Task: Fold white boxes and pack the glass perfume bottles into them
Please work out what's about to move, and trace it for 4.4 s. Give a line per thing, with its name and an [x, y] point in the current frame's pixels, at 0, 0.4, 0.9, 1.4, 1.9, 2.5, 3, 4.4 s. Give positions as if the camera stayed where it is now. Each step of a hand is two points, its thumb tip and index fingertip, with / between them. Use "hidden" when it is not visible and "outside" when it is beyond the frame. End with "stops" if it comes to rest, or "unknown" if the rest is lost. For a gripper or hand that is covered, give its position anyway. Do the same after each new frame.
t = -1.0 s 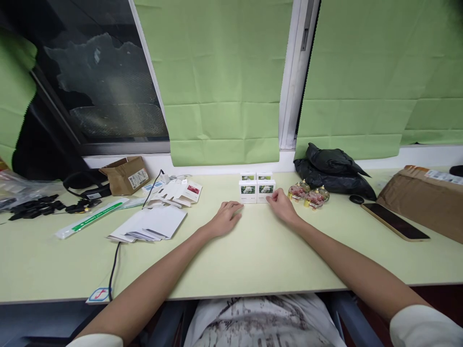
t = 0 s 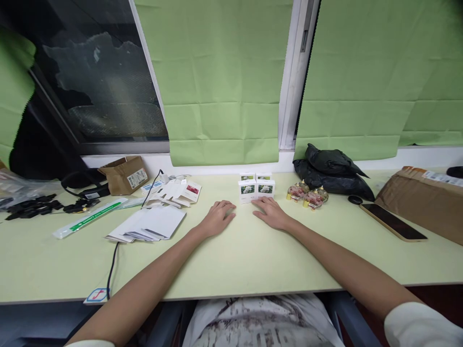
left hand: [234, 214]/[236, 208] [237, 215]/[241, 205] [239, 213]/[241, 201] [232, 210]/[235, 205] [231, 211]/[233, 206] [231, 211]/[233, 205] [231, 211]/[233, 205] [219, 208]/[219, 205]

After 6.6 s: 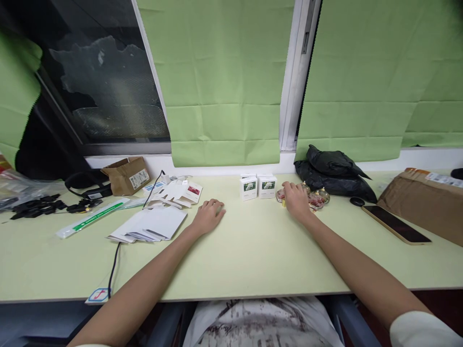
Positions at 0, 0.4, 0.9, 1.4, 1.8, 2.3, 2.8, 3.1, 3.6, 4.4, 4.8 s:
round pink glass perfume bottle: [284, 196] [268, 202] [258, 209] [258, 209] [258, 209] [279, 199] [291, 194] stops
white box with red flower picture: [192, 192] [192, 192] [192, 192] [192, 192] [192, 192] [192, 192] [192, 192] [192, 192] [209, 196] [236, 207] [236, 209]
right hand: [288, 192]/[284, 187] [270, 195]/[268, 195] [259, 202]/[256, 202] [259, 203]/[257, 206] [260, 202]/[259, 202] [280, 192]/[281, 192] [293, 188]/[294, 189] [291, 188]/[293, 186] [273, 193]/[271, 191] [267, 202]/[270, 209] [271, 197]/[272, 204]

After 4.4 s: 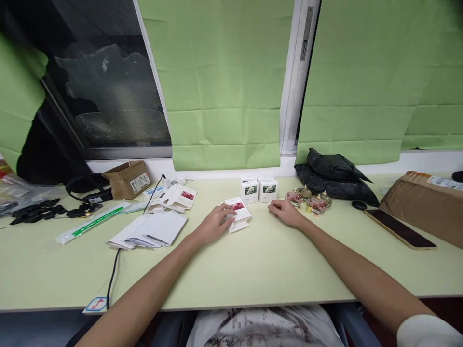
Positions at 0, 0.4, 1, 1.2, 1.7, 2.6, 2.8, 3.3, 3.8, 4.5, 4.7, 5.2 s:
white box with red flower picture: [237, 211] [238, 213] [245, 219] [247, 221] [246, 219] stops
left hand: [233, 218]/[238, 214] [235, 220]/[238, 212] [242, 230]/[243, 212] [242, 227]/[246, 215] [243, 224]/[241, 208] [243, 217]/[247, 214] [242, 215]/[243, 212] [240, 215]/[233, 209] [237, 229]/[247, 216] [243, 231]/[248, 215] [243, 230]/[249, 215] [238, 227]/[248, 214]
right hand: [269, 206]/[271, 213] [272, 200]/[273, 208] [261, 212]/[263, 217] [255, 215]/[258, 222] [254, 213]/[258, 210] [253, 216]/[250, 207] [253, 214]/[253, 208] [252, 220]/[256, 209] [256, 219]/[249, 216] [254, 231]/[247, 216] [254, 228]/[246, 215] [256, 225]/[247, 215]

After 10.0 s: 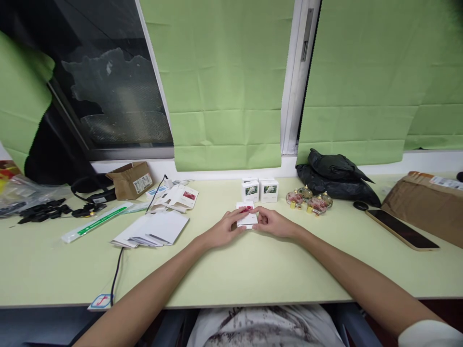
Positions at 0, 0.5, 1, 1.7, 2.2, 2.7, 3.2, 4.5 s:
white box with red flower picture: [247, 215] [246, 215] [246, 215] [246, 214] [247, 215] [246, 208] [248, 210] [272, 199]
left hand: [247, 227]/[253, 211] [247, 225]/[253, 211] [247, 224]/[253, 212] [246, 224]/[253, 212] [239, 215]/[236, 212] [239, 216]/[237, 203] [241, 220]/[237, 220] [218, 212]/[218, 208]
right hand: [253, 227]/[250, 215] [253, 226]/[251, 215] [252, 225]/[251, 216] [253, 222]/[252, 221] [256, 213]/[256, 214] [257, 215]/[254, 206] [256, 218]/[254, 209] [278, 201]/[277, 200]

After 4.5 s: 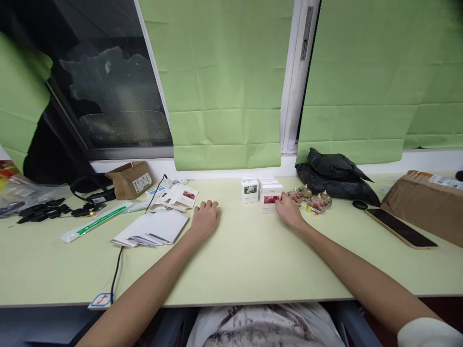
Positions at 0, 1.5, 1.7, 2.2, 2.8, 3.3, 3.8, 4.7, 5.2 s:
white box with red flower picture: [187, 197] [212, 199] [231, 206] [232, 212] [240, 219] [243, 216] [243, 214] [246, 218] [247, 216]
left hand: [218, 212]/[217, 207] [216, 210]/[217, 209] [230, 212]/[232, 215] [230, 210]/[230, 209] [237, 215]/[231, 210] [238, 215]/[234, 208] [238, 212]/[228, 215] [240, 214]/[240, 215] [241, 212]/[243, 211]
right hand: [278, 200]/[276, 200] [264, 211]/[256, 207] [263, 213]/[255, 210] [261, 218]/[253, 218] [256, 220]/[249, 222] [253, 215]/[253, 215] [253, 218]/[250, 212] [253, 217]/[252, 207] [254, 213]/[250, 211]

